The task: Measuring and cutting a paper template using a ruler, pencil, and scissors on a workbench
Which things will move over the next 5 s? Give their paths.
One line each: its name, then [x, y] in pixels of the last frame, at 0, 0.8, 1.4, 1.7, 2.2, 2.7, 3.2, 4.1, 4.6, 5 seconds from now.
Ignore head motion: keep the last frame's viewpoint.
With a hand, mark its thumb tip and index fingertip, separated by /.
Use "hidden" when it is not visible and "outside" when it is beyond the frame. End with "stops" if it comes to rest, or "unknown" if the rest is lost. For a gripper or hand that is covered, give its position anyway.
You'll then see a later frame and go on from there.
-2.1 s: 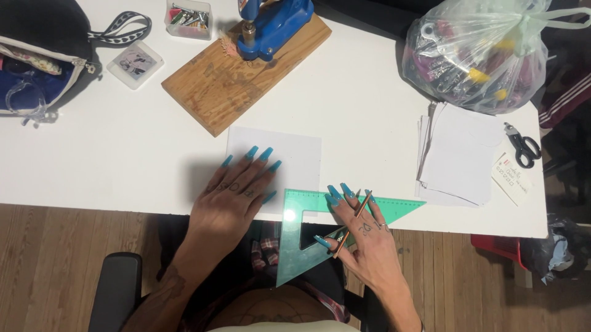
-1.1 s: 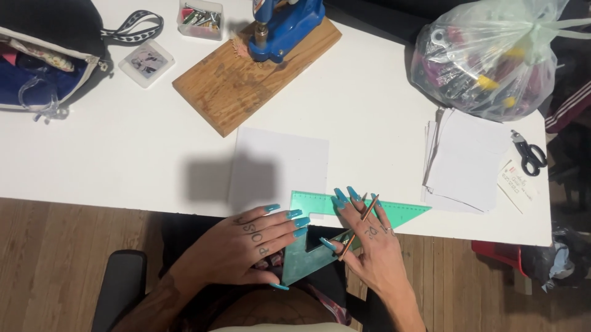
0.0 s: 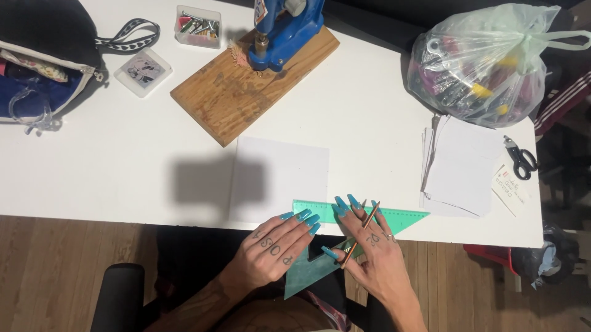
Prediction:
green triangular set square: [334, 230] [333, 229] [334, 229] [333, 231] [332, 230] [332, 230] [331, 230] [332, 231] [335, 236] [354, 254]
brown pencil: [360, 234] [391, 193] [367, 179] [354, 182] [332, 189] [331, 189] [331, 188] [332, 189] [399, 215] [398, 239]
left hand: [311, 237]/[312, 233] [308, 236]/[309, 233] [309, 237]/[310, 235] [308, 239]/[310, 235] [305, 236]/[308, 233] [305, 237]/[308, 233] [303, 237]/[309, 233] [304, 237]/[308, 234] [306, 247]/[311, 243] [302, 264]/[310, 257]
right hand: [333, 251]/[341, 215] [385, 182]/[368, 179] [353, 170]/[343, 170] [338, 179]/[330, 185] [315, 188]/[309, 204] [312, 189]/[311, 209] [314, 189]/[310, 205] [312, 190]/[309, 208] [380, 226]/[371, 201] [421, 240]/[427, 236]

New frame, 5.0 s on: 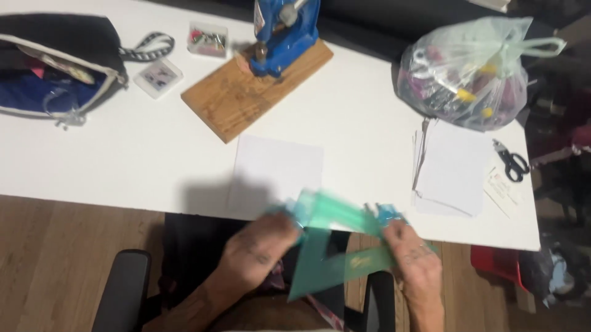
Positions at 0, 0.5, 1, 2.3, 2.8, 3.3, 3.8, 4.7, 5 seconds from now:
green triangular set square: [344, 238] [359, 128] [361, 138] stops
brown pencil: [388, 226] [384, 168] [385, 272] [304, 219] [330, 215] [304, 255] [288, 270] [306, 262] [305, 261]
white square paper sheet: [277, 180] [288, 199] [301, 186] [306, 171] stops
left hand: [292, 240]/[298, 230] [261, 239]/[274, 203] [290, 191]/[300, 164] [258, 202]/[261, 178] [256, 203]/[258, 180] [241, 198]/[239, 177] [234, 208]/[240, 187] [231, 213]/[241, 191] [230, 215]/[240, 192]
right hand: [410, 227]/[414, 222] [357, 181]/[387, 155] [375, 280]/[383, 233] [305, 224]/[309, 224] [330, 221]/[334, 220] [308, 261]/[299, 263] [275, 289]/[271, 287] [286, 283]/[286, 275] [285, 283]/[286, 277]

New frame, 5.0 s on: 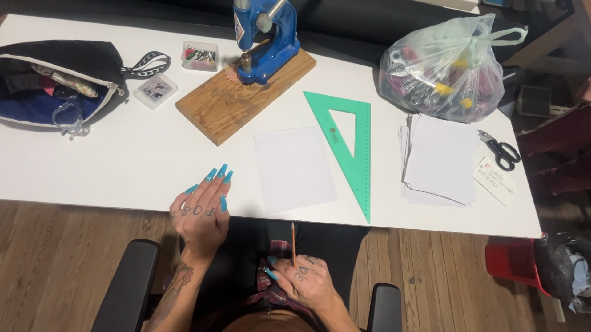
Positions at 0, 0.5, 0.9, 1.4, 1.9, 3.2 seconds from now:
brown pencil: [294, 250] [293, 250] [316, 238] [352, 188] [367, 210] [315, 234]
left hand: [218, 202]/[229, 183] [217, 202]/[228, 182] [217, 201]/[228, 183] [267, 225]/[266, 201] [263, 213]/[263, 203] [262, 208]/[269, 206]
right hand: [274, 271]/[275, 266] [272, 270]/[277, 267] [345, 278]/[310, 245] [357, 181]/[355, 186] [370, 212]/[369, 204] [314, 253]/[319, 241]

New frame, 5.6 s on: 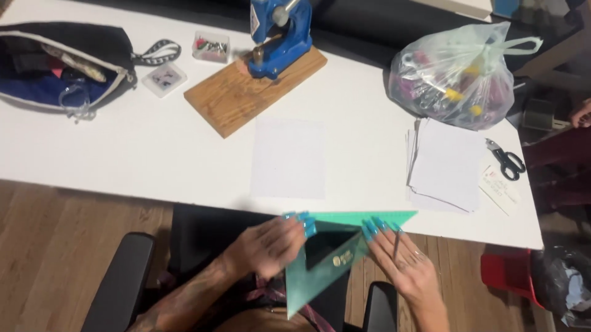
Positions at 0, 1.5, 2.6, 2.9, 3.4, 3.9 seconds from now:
green triangular set square: [329, 243] [288, 228] [282, 228] [279, 231] [280, 229] [285, 239]
brown pencil: [396, 247] [355, 233] [366, 239] [333, 216] [320, 201] [357, 192]
left hand: [306, 245]/[301, 240] [258, 250]/[264, 237] [265, 248]/[258, 242] [259, 251]/[257, 241] [261, 249]/[255, 240] [262, 257]/[266, 245]
right hand: [379, 252]/[369, 244] [330, 235]/[329, 228] [392, 261]/[377, 219] [360, 215]/[340, 216] [333, 191]/[325, 206] [373, 201]/[354, 198]

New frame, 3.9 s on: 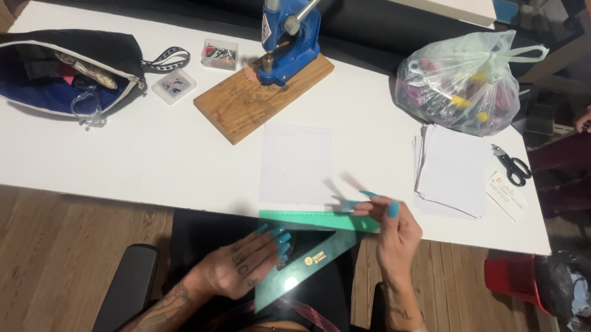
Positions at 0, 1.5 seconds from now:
green triangular set square: [303, 243] [340, 234]
left hand: [280, 261]/[283, 249] [317, 253]/[316, 245]
right hand: [388, 205]/[367, 202] [354, 240]/[358, 217]

